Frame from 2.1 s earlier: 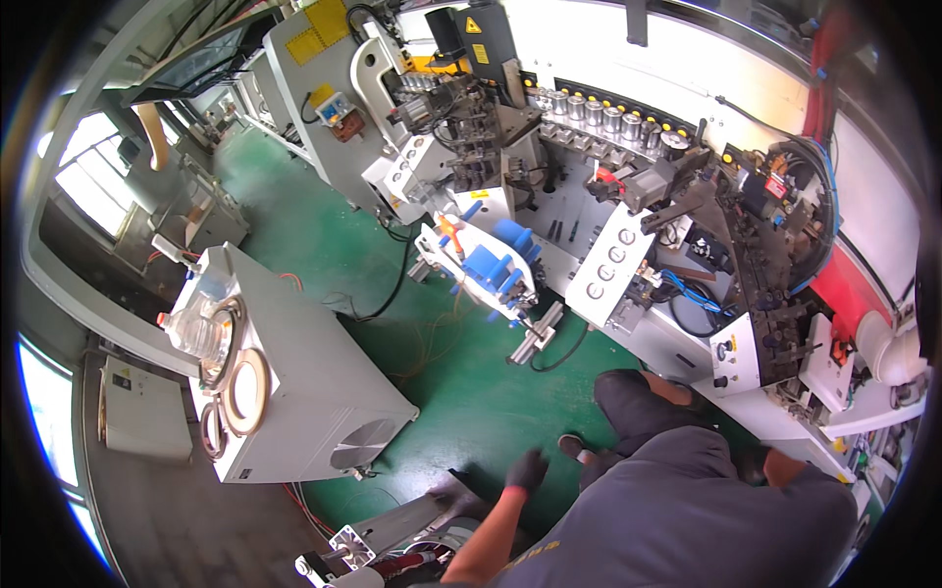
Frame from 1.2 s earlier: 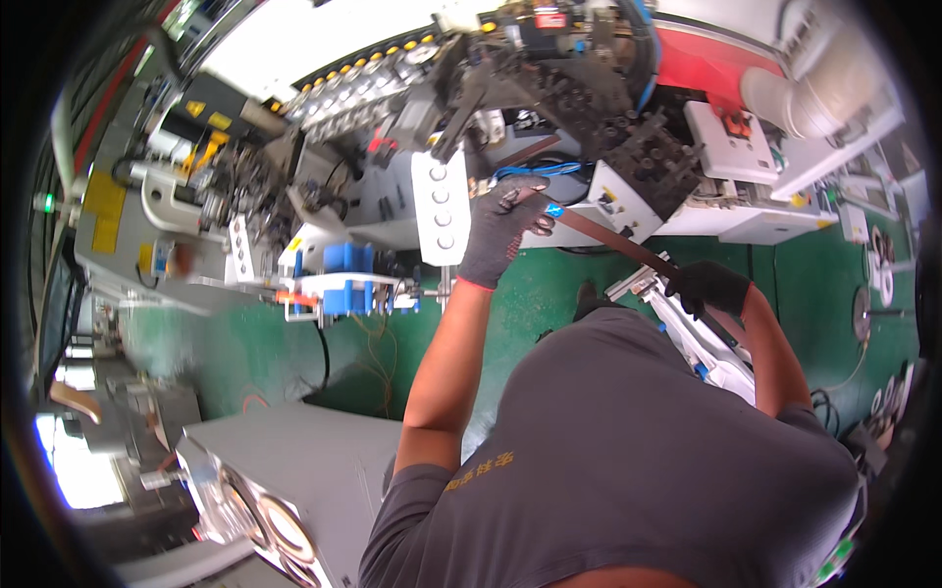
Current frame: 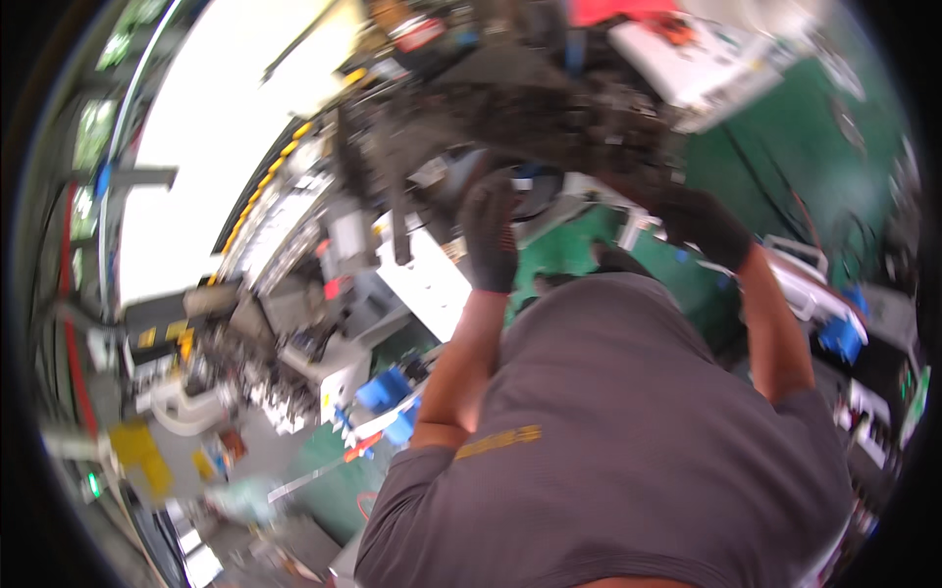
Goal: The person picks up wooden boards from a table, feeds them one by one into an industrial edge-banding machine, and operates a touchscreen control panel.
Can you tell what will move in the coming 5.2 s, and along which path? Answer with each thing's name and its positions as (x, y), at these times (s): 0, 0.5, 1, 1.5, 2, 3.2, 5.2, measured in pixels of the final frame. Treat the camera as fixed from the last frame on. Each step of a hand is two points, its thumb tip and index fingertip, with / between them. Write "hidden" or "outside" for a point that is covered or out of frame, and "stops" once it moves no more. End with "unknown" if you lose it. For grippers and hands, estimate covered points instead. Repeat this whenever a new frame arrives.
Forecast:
long brown edge-banding strip: (626, 188) (673, 207) (726, 179) (705, 174) (770, 232) (713, 196) (801, 160)
left hand: (502, 190)/(511, 184) (340, 276)/(339, 279) (360, 286)/(347, 269) (547, 221)/(549, 213) (564, 220)/(566, 216) (573, 234)/(575, 230) (596, 230)/(603, 216)
right hand: (664, 221)/(649, 209) (688, 223)/(682, 225) (734, 205)/(729, 197) (720, 188)/(714, 176) (698, 182)/(691, 178) (733, 208)/(726, 201) (719, 200)/(706, 187)

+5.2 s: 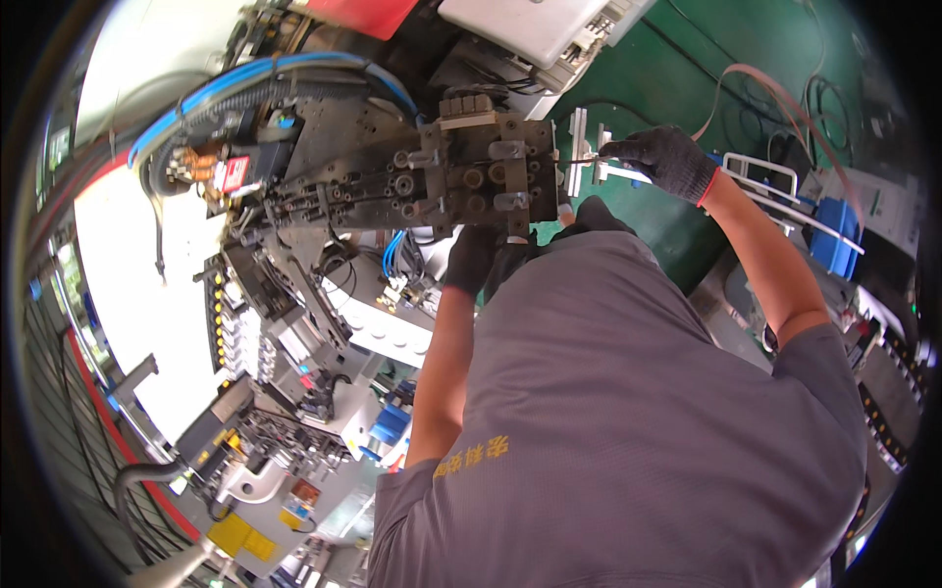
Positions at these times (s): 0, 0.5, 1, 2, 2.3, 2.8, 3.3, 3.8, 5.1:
long brown edge-banding strip: (727, 73) (707, 70) (702, 57) (715, 151) (732, 154) (736, 141) (732, 158) (748, 179) hidden
left hand: (501, 239)/(505, 219) (508, 228)/(500, 208) (495, 229)/(497, 216) (449, 246)/(460, 239) (444, 243)/(453, 236) (422, 178)/(418, 165) (434, 173)/(440, 149) (292, 192)/(293, 183) (490, 217)/(503, 212)
right hand: (625, 163)/(603, 154) (611, 154)/(591, 144) (596, 147)/(570, 144) (599, 147)/(599, 140) (615, 133)/(614, 127) (623, 144)/(621, 140) (610, 148)/(612, 145) (633, 161)/(620, 132) (614, 158)/(618, 153)

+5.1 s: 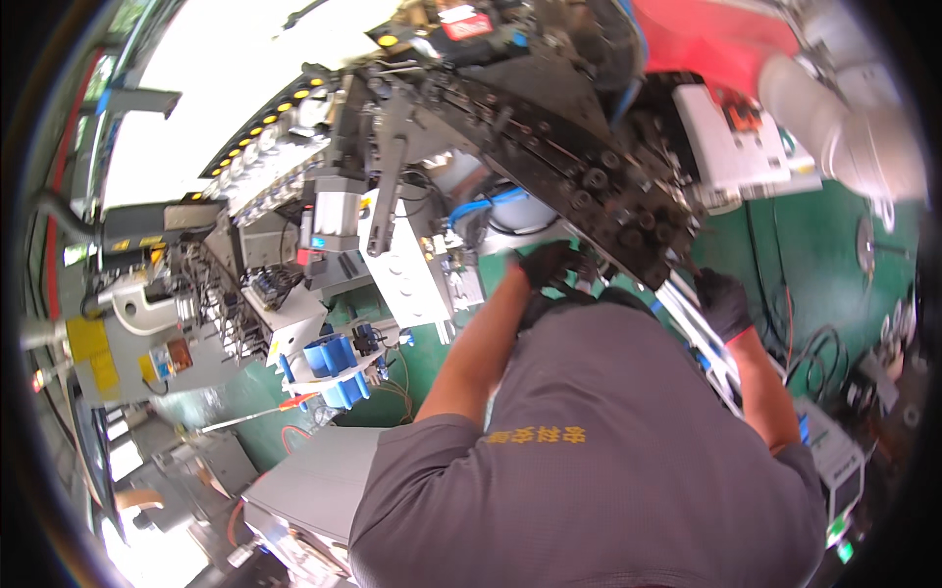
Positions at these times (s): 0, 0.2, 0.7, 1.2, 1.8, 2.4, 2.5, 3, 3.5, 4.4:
short brown edge-banding offcut: hidden hidden hidden hidden hidden hidden hidden (516, 511) (429, 559) outside
left hand: (571, 251)/(581, 255) (587, 254)/(589, 258) (593, 249)/(594, 253) (623, 246)/(620, 261) (608, 291)/(618, 278) (573, 406)/(574, 402) (576, 436)/(578, 432) (534, 515)/(535, 518) (432, 579)/(431, 578) outside
right hand: (699, 282)/(701, 281) (704, 273)/(706, 270) (700, 265)/(697, 258) (674, 372)/(698, 344) (606, 335)/(607, 341) (555, 424)/(561, 418) (546, 446)/(552, 443) (496, 502)/(490, 495) (427, 538)/(431, 536) (403, 587)/(408, 585)

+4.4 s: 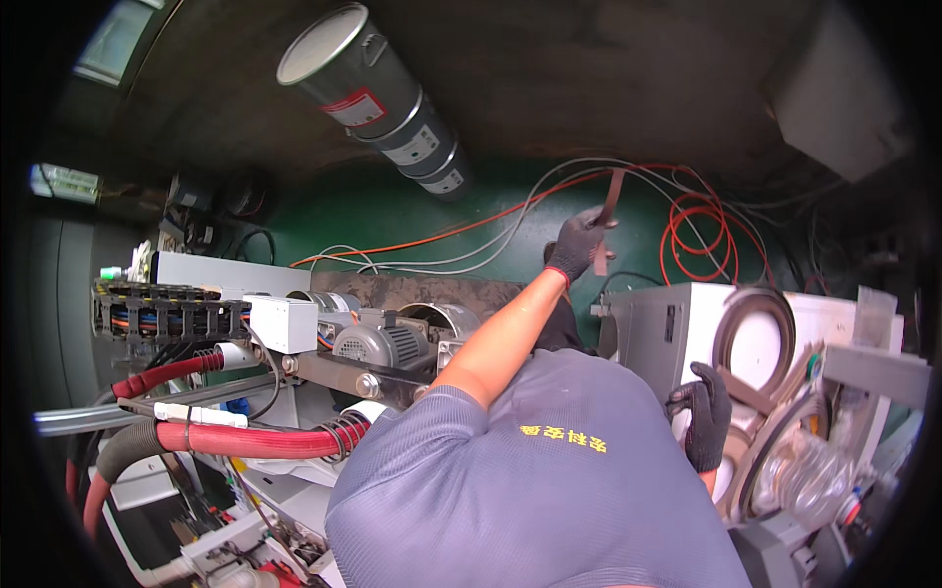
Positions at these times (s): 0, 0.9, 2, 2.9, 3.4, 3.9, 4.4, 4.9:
short brown edge-banding offcut: (608, 213) (412, 252) (216, 164) (160, 224) (146, 224) hidden hidden hidden
left hand: (607, 234)/(609, 214) (419, 265)/(413, 254) (212, 164)/(218, 167) (209, 276)/(209, 277) (197, 289)/(196, 290) (188, 285)/(190, 283) (200, 321)/(200, 318) (203, 378)/(204, 376)
right hand: (697, 389)/(692, 370) (392, 195)/(397, 194) (215, 158)/(217, 158) (165, 217)/(165, 218) (147, 220)/(148, 222) (170, 290)/(175, 293) (178, 329)/(178, 327) (192, 393)/(194, 392)

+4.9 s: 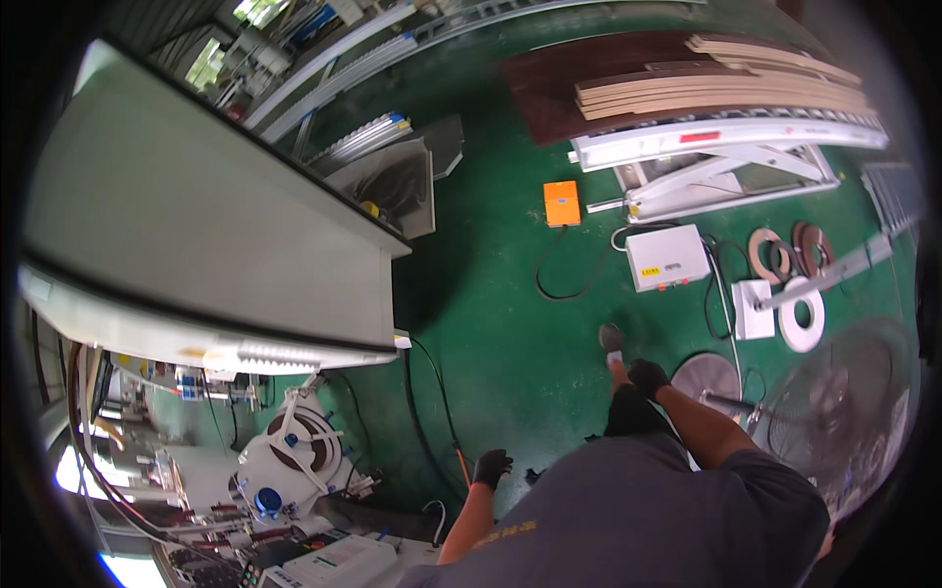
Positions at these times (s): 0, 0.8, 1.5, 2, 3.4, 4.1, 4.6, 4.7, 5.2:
left hand: (505, 456)/(505, 459) (527, 282)/(523, 287) (308, 235)/(292, 275) (308, 286)/(282, 315) (287, 219)/(287, 226) (556, 48)/(574, 44) (569, 72)/(585, 67) (571, 79)/(585, 71) (642, 77)/(655, 67)
right hand: (629, 375)/(631, 375) (563, 153)/(550, 143) (478, 133)/(471, 137) (447, 134)/(442, 140) (409, 149)/(410, 157) (396, 119)/(400, 122) (524, 71)/(537, 72) (549, 70)/(565, 70) (584, 84)/(607, 88)

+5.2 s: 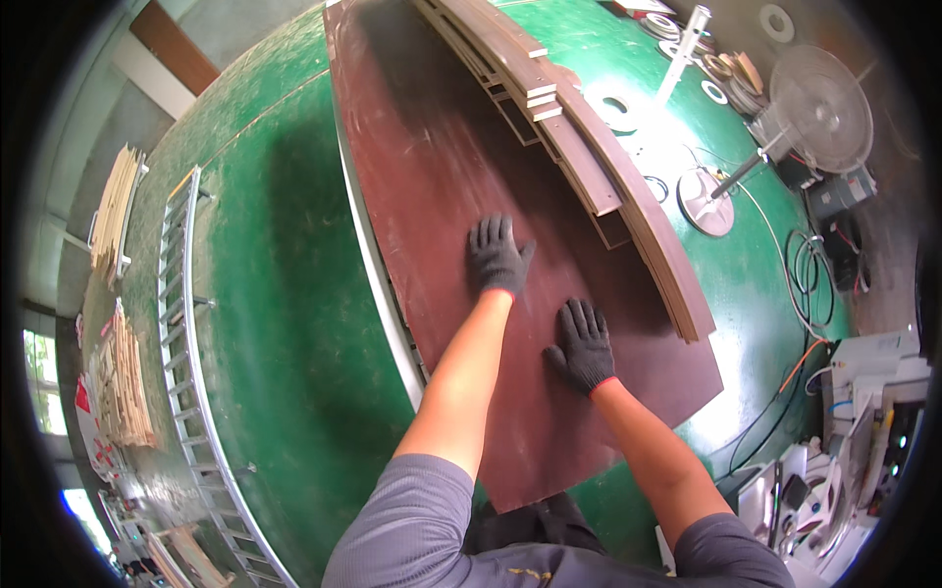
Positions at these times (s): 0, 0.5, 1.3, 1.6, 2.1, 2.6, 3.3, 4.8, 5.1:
stack of narrow brown boards: (493, 47) (493, 47) (493, 47) (493, 47) (485, 56) (505, 119) (613, 353) (631, 420) (631, 420)
left hand: (532, 241)/(507, 213) (527, 136)/(518, 112) (524, 145)/(507, 112) (494, 173)/(464, 154) (468, 133)/(465, 133) (559, 202)/(536, 194) (635, 442)/(621, 409) (689, 470)/(701, 451) outside
right hand: (551, 347)/(569, 306) (534, 228)/(547, 200) (536, 184)/(556, 163) (518, 154)/(538, 142) (523, 195)/(534, 187) (559, 331)/(571, 317) (651, 489)/(668, 469) outside outside

